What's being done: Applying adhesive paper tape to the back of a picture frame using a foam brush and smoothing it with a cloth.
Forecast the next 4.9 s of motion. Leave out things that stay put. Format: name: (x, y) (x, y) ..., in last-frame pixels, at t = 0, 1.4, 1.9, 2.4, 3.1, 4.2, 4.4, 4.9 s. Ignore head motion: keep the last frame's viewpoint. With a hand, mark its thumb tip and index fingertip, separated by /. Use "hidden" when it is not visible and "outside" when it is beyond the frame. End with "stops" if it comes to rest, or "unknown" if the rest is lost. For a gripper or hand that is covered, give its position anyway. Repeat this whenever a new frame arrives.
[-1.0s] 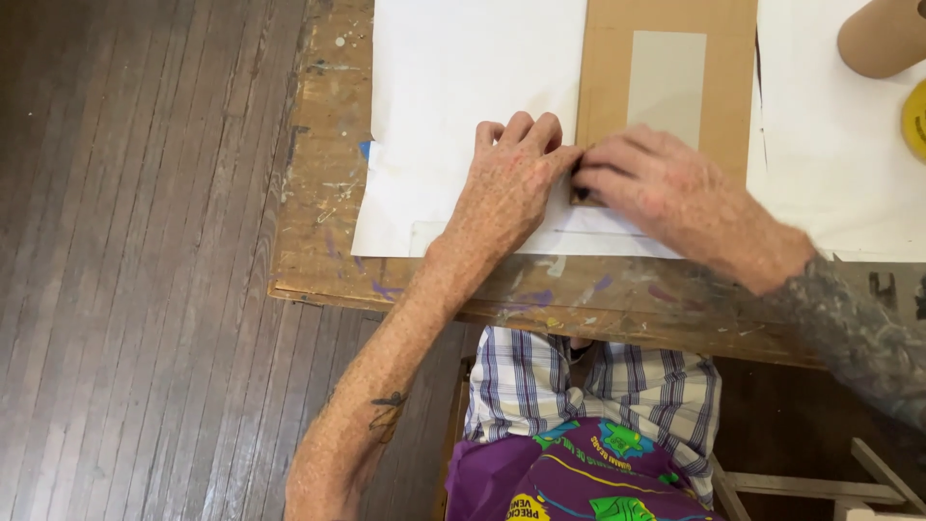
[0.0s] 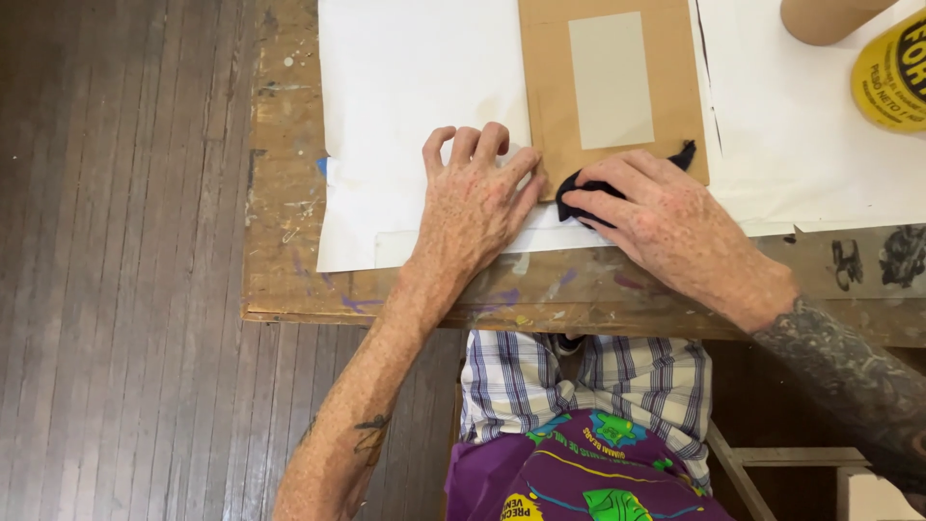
black cloth: (596, 195) (571, 152) (732, 145) (550, 171) (544, 152) (556, 145) (554, 144) (588, 143)
left hand: (538, 169)/(527, 163) (544, 186)/(526, 155) (537, 189)/(532, 156) (531, 193)/(518, 156) (515, 206)/(520, 160) (536, 179)/(519, 159) (539, 185)/(516, 158) (549, 190)/(522, 157)
right hand: (588, 222)/(571, 196) (584, 182)/(548, 157) (724, 179)/(724, 135) (569, 197)/(538, 170) (552, 173)/(545, 169) (561, 165)/(542, 144) (568, 157)/(541, 140) (601, 180)/(572, 151)

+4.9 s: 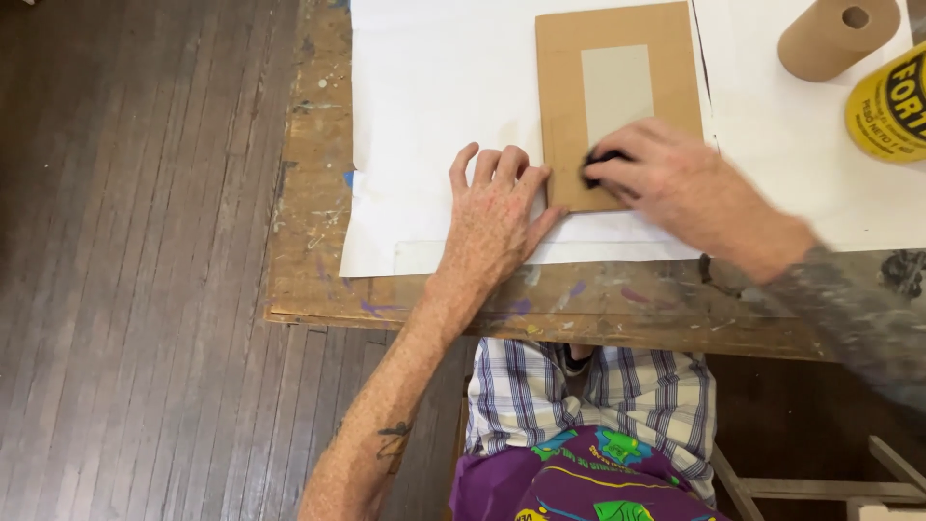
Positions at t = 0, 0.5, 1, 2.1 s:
black cloth: (603, 165) (636, 173) (670, 172) (699, 197)
left hand: (566, 207)/(541, 176) (554, 207)/(538, 173) (553, 207)/(542, 172) (536, 226)/(543, 173)
right hand: (615, 199)/(589, 171) (604, 213)/(576, 188) (694, 199)/(658, 184) (705, 229)/(677, 213)

